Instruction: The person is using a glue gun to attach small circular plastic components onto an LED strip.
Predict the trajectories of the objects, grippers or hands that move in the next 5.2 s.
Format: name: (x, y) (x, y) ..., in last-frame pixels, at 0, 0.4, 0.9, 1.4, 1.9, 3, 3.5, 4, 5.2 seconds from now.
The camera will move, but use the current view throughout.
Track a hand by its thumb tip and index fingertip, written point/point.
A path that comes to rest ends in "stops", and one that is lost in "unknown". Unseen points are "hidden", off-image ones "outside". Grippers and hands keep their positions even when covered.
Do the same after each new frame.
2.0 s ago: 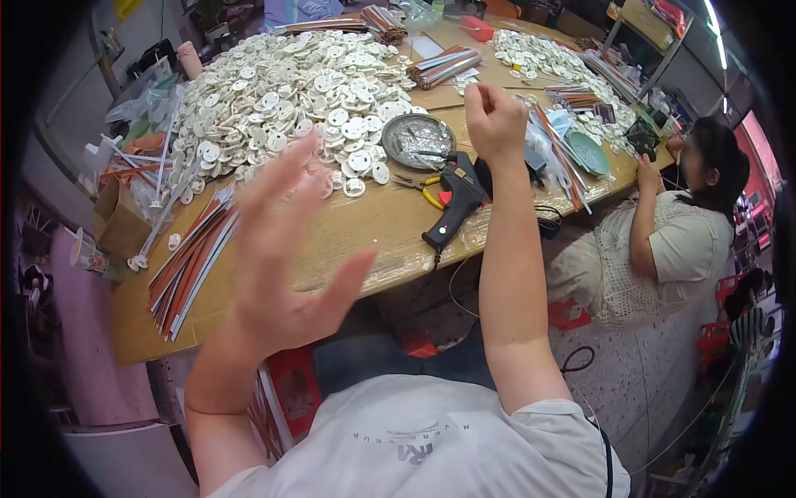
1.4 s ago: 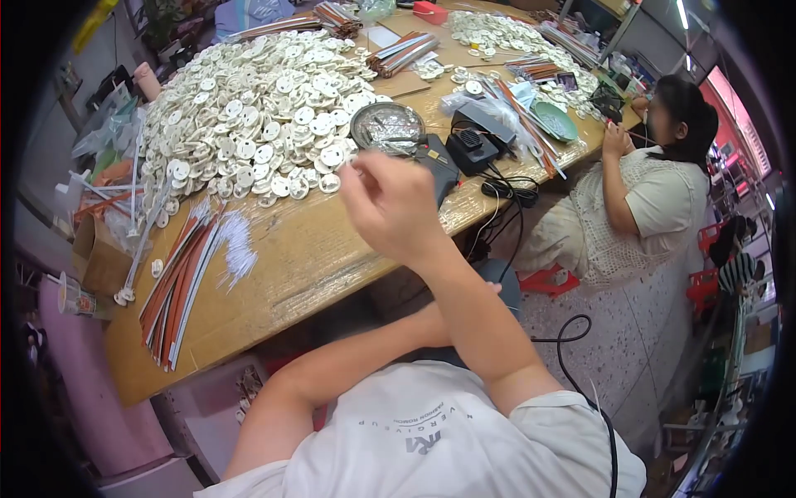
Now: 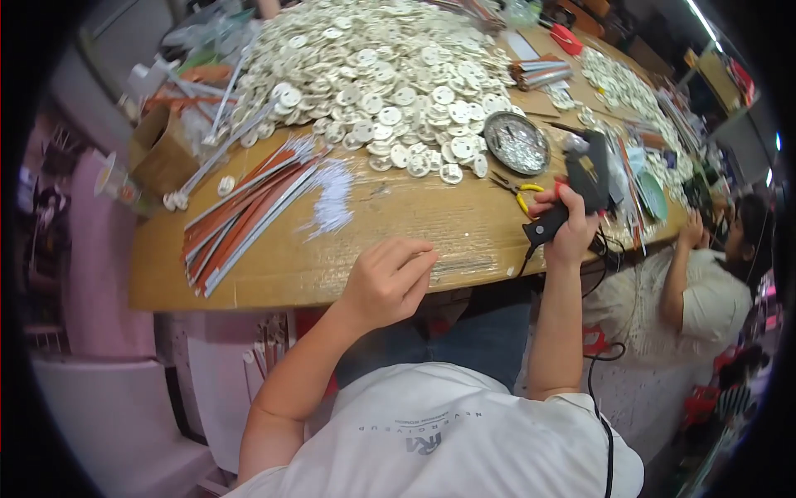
black soldering gun with red trigger: (585, 181) (589, 187) (590, 207) (569, 208) (565, 213) (537, 206) (530, 215) stops
left hand: (426, 268)/(432, 256) (420, 274)/(422, 269) (424, 277)/(428, 268) (459, 301)/(471, 290) (417, 178)/(416, 164) (412, 265)/(406, 240) (351, 238)/(343, 232) (341, 225)/(335, 228) (401, 265)/(400, 260)
right hand: (568, 187)/(562, 180) (583, 196)/(560, 185) (594, 228)/(566, 197) (555, 234)/(533, 212) (549, 242)/(538, 217) (527, 244)/(515, 213) (517, 250)/(509, 218) stops

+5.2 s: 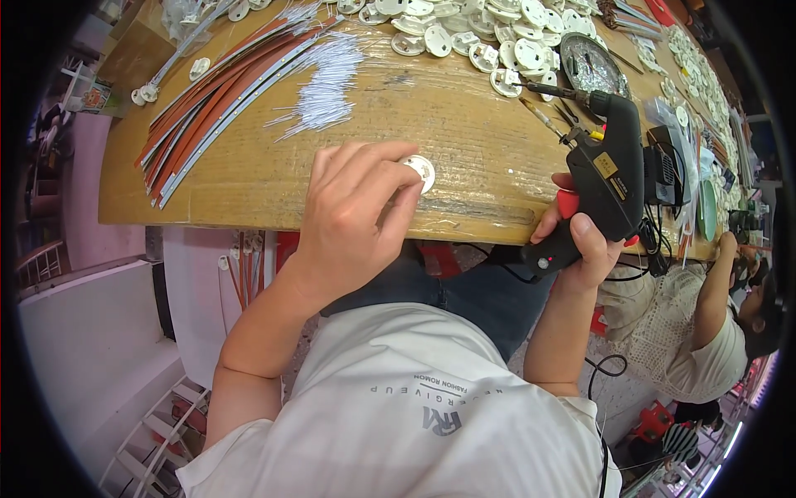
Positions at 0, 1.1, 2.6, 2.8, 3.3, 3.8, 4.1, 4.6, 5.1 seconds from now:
black soldering gun with red trigger: (607, 177) (601, 174) (600, 184) (586, 221) (563, 240) (567, 230) (570, 225) stops
small white plastic disc: (418, 174) (418, 174) (416, 176) (418, 177) (420, 177) (426, 184) (417, 174) (427, 194) (432, 183)
left hand: (410, 190)/(410, 184) (411, 181)/(407, 178) (389, 192)/(391, 177) (399, 200)/(397, 191) (401, 192)/(400, 188) (408, 197)/(407, 195) (411, 181)/(407, 177) (414, 209)/(408, 209) (423, 202)/(422, 198)
right hand: (576, 220)/(577, 167) (570, 223)/(567, 170) (567, 233)/(571, 173) (551, 266)/(559, 198) (529, 281)/(527, 265) (536, 278)/(542, 224) (533, 279)/(546, 216) (534, 280)/(548, 215) (535, 280)/(552, 211)

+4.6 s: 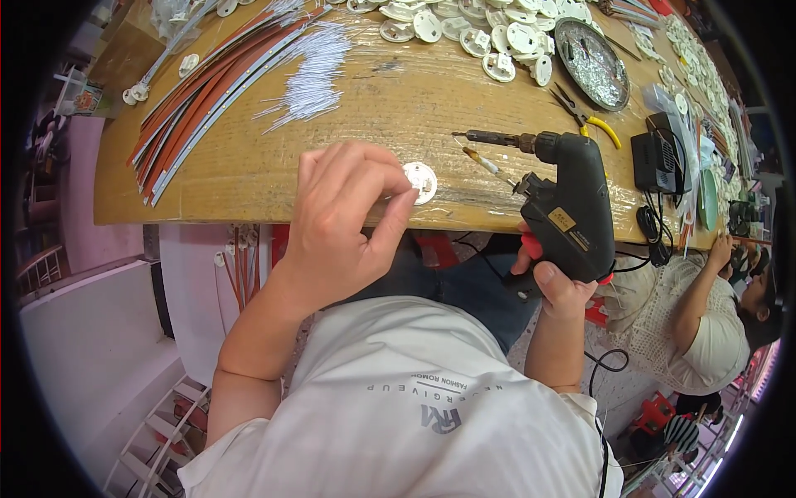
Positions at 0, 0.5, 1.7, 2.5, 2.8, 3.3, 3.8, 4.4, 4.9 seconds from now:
black soldering gun with red trigger: (571, 214) (571, 215) (569, 212) (543, 240) (537, 246) (530, 252) (530, 252) (529, 252) (547, 246)
left hand: (406, 198)/(399, 197) (415, 191)/(413, 186) (405, 195)/(404, 193) (401, 194)/(400, 200) stops
right hand: (532, 270)/(546, 203) (533, 270)/(550, 199) (533, 265)/(543, 200) (520, 285)/(525, 271) (515, 287)/(521, 270) (515, 286)/(519, 270) (512, 288)/(514, 267) (511, 288)/(514, 268) (520, 288)/(526, 269)

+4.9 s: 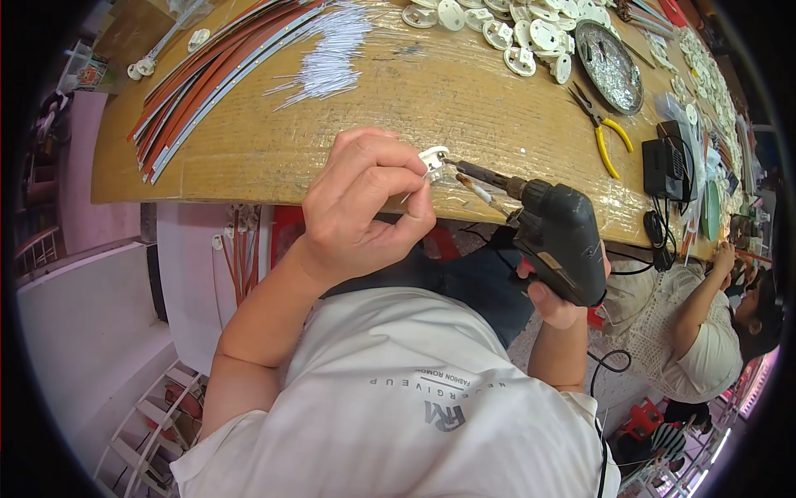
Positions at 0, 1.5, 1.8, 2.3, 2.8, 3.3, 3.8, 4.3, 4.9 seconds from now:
black soldering gun with red trigger: (558, 243) (569, 235) (573, 228) (574, 171) (543, 148) (543, 154) (536, 156) (560, 159) (565, 162)
small white plastic disc: (433, 159) (426, 164) (437, 164) (441, 164) (438, 167) stops
short thin white wire: (408, 195) (400, 166) hidden hidden hidden hidden hidden hidden hidden
left hand: (416, 179)/(418, 181) (398, 171)/(396, 163) (418, 166)/(422, 159) (430, 168)/(429, 159) (426, 168)/(422, 160) (420, 168)/(423, 160) (419, 170)/(416, 163) (420, 165)/(420, 158) (422, 165)/(420, 158)
right hand: (529, 283)/(537, 264) (534, 275)/(537, 259) (541, 271)/(540, 239) (528, 236)/(494, 163) (503, 215)/(483, 147) (502, 216)/(482, 152) (497, 218)/(470, 158) (517, 214)/(489, 152) (524, 219)/(491, 155)

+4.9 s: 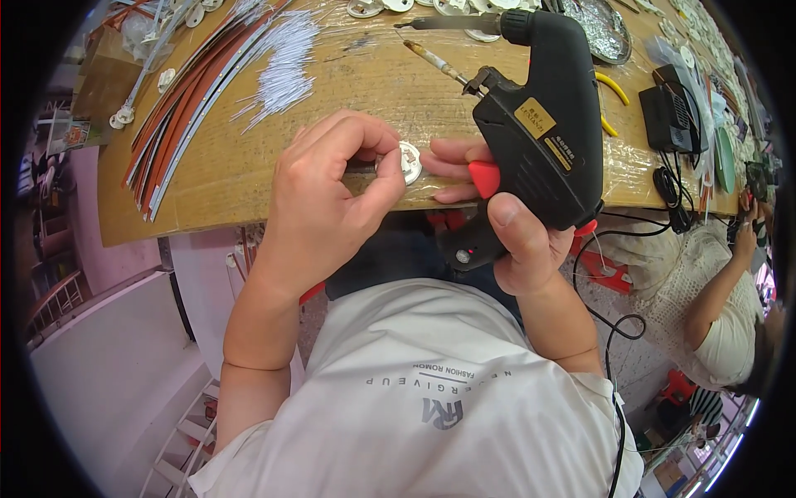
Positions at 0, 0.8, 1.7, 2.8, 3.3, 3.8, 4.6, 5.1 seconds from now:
black soldering gun with red trigger: (542, 128) (549, 128) (546, 126) (555, 202) (543, 202) (542, 201) (542, 199) (581, 180)
right hand: (499, 200)/(462, 134) (502, 196)/(466, 130) (501, 195)/(463, 132) (533, 262)/(525, 203) (525, 263)/(510, 221) (527, 263)/(511, 228) (530, 262)/(513, 223) (561, 247)/(540, 192)

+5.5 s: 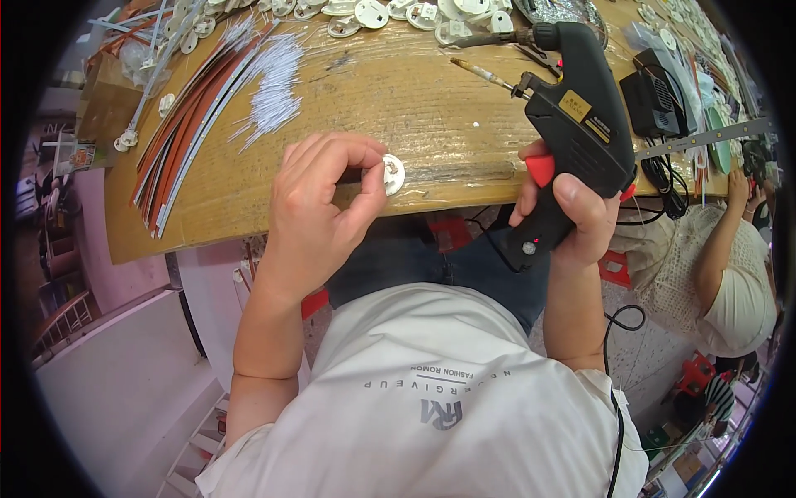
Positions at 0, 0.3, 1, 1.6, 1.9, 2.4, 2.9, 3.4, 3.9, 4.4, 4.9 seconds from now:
black soldering gun with red trigger: (581, 118) (578, 127) (516, 124) (517, 117) (509, 123) (513, 119) (506, 110) (513, 130) (509, 110) (579, 123) (581, 157)
small white plastic disc: (392, 174) (391, 175) (357, 170) (357, 170) (356, 167) (333, 103) (374, 92) stops
LED strip with white round base: (696, 139) (696, 139) (696, 139) (696, 139) (696, 139) (696, 139) (696, 139) (696, 139) (738, 109) outside (376, 84)
left hand: (376, 170)/(374, 166) (371, 172)/(371, 161) (335, 148)/(330, 126) (342, 141)/(339, 134) (366, 176)/(347, 145) (342, 115)/(321, 89) (410, 76)/(402, 11) (703, 142)/(692, 91) unknown
right hand: (562, 186)/(543, 134) (557, 189)/(539, 142) (501, 185)/(487, 175) (503, 184)/(495, 175) (496, 189)/(494, 182) (494, 184)/(493, 174) (488, 170)/(485, 155) (494, 169)/(494, 159) (492, 163)/(487, 155) (529, 163)/(526, 123) (501, 200)/(518, 166)

